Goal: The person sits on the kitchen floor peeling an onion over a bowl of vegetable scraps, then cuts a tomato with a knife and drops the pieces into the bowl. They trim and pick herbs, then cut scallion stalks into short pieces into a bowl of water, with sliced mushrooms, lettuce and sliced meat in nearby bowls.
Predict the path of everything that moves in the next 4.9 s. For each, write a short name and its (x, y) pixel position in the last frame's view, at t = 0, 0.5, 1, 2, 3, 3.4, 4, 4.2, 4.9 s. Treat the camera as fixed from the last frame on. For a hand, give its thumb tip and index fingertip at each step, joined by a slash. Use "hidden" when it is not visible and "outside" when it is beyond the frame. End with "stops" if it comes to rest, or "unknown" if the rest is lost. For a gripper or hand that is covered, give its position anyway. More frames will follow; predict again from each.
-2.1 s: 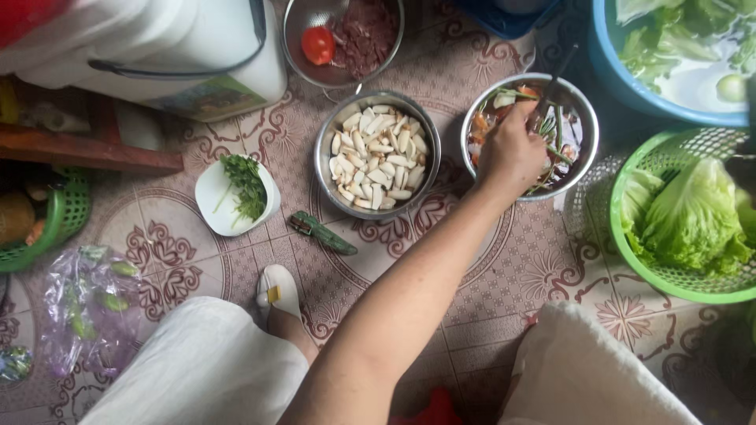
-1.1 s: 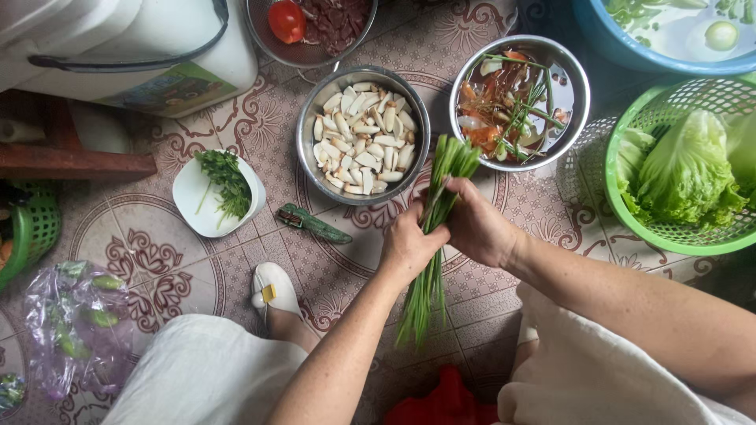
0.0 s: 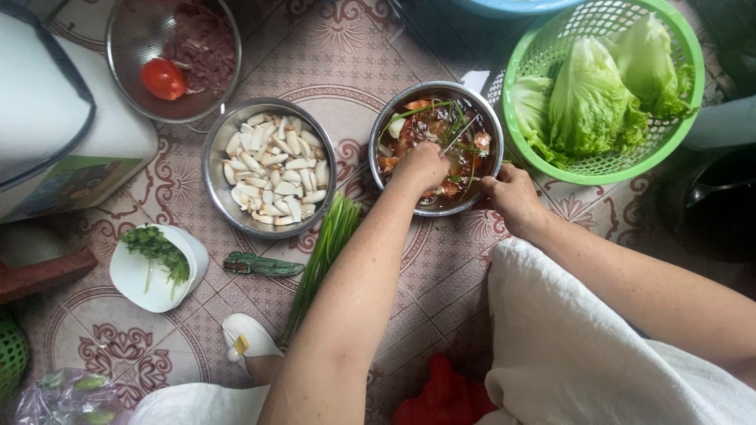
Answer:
wooden-handled knife: (446, 148) (411, 152) (389, 182) (382, 129) (420, 154) (437, 164) (447, 159) (427, 147) (429, 149)
white scallion root piece: hidden hidden hidden hidden (451, 140) (454, 155) stops
left hand: (443, 163)/(442, 161) (411, 166)/(410, 164) (399, 173)/(395, 161) (400, 135)/(396, 140) (429, 149)/(415, 121) (444, 167)/(440, 140) (450, 162)/(453, 141) (424, 151)/(426, 135) (429, 148)/(432, 130)
right hand: (479, 176)/(473, 170) (452, 184)/(458, 174) (426, 145)/(429, 136) (455, 172)/(428, 154) (464, 150)/(452, 141) (464, 155)/(457, 152) (468, 154)/(456, 145) (472, 156)/(450, 146) (472, 153)/(449, 147)

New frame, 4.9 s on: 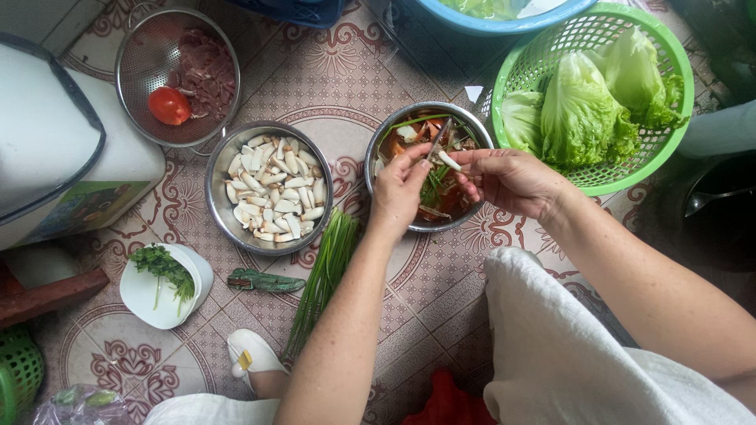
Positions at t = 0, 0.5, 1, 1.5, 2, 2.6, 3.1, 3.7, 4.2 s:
wooden-handled knife: (426, 163) (418, 179) (412, 201) (418, 202) (421, 205) (423, 205) (416, 203) (404, 208) (392, 217)
white scallion root piece: (450, 162) (451, 164) (452, 160) (455, 153) (452, 148) (455, 149) (456, 149) (473, 160) hidden
left hand: (426, 162)/(429, 144) (434, 176)/(433, 154) (422, 172)/(427, 159) (434, 175)/(438, 155) (431, 175)/(439, 161) (434, 172)/(446, 156) (422, 170)/(424, 150) (409, 186)/(400, 160) (407, 191)/(397, 177)
right hand: (469, 166)/(446, 160) (467, 168)/(448, 161) (462, 157)/(460, 152) (460, 151)/(449, 134) (456, 142)/(461, 125) (463, 142)/(467, 132) (470, 140)/(465, 134) (482, 134)/(474, 134) (444, 151)/(451, 152)

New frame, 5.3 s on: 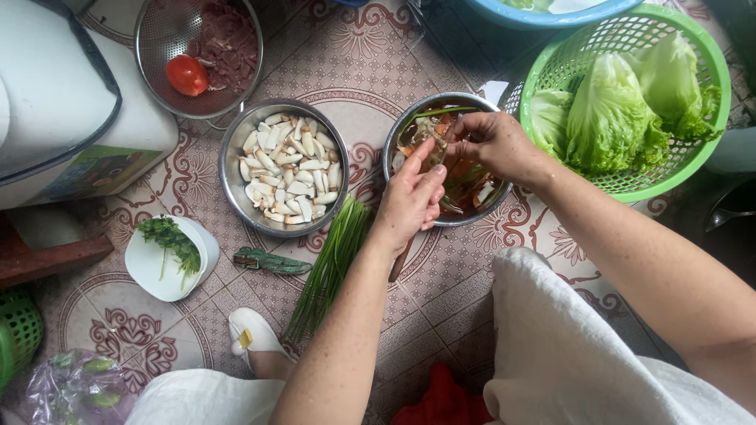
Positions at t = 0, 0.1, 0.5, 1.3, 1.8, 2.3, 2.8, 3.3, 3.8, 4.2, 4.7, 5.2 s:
wooden-handled knife: (423, 203) (424, 198) (422, 195) (427, 197) (419, 199) (430, 203) (427, 202) (421, 175) (426, 203) (430, 226) (426, 234) (430, 246)
white scallion root piece: (446, 144) (447, 144) (450, 144) (455, 144) (458, 151) (450, 157) (452, 154) (444, 150) (457, 145) (457, 148) (454, 154) (462, 149)
left hand: (442, 173)/(433, 142) (443, 171)/(430, 144) (439, 170)/(431, 146) (436, 161)/(445, 146) (429, 164)/(419, 152) (445, 169)/(451, 144) (435, 164)/(452, 144) (440, 152)/(440, 160) (434, 175)/(424, 147) (448, 185)/(442, 147) (440, 179)/(450, 152) (441, 176)/(458, 153)
right hand: (448, 150)/(448, 147) (448, 152)/(446, 149) (445, 156)/(448, 151) (460, 151)/(454, 153) (466, 142)/(458, 139) (460, 147)/(456, 148) (460, 142)/(455, 147) (449, 152)/(449, 150) (463, 144)/(463, 123) (464, 147)/(464, 123) (462, 148)/(459, 129) (463, 149)/(464, 148)

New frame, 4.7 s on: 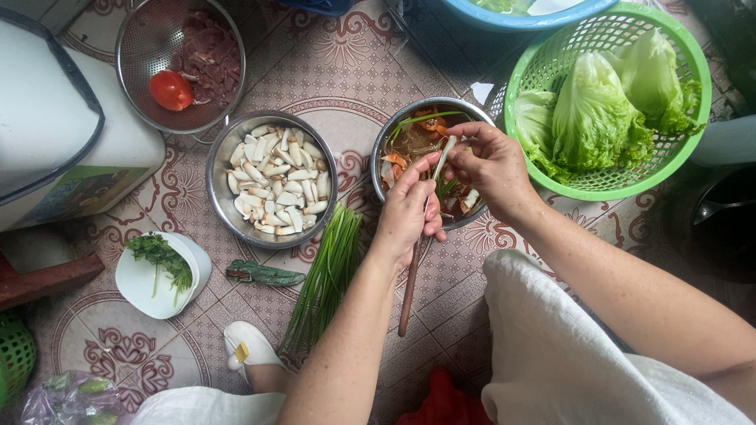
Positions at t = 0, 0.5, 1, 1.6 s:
wooden-handled knife: (419, 238) (423, 251) (426, 246) (433, 246)
right hand: (451, 151)/(448, 132) (453, 153)/(453, 151) (447, 159)/(444, 151) (448, 160)/(451, 141)

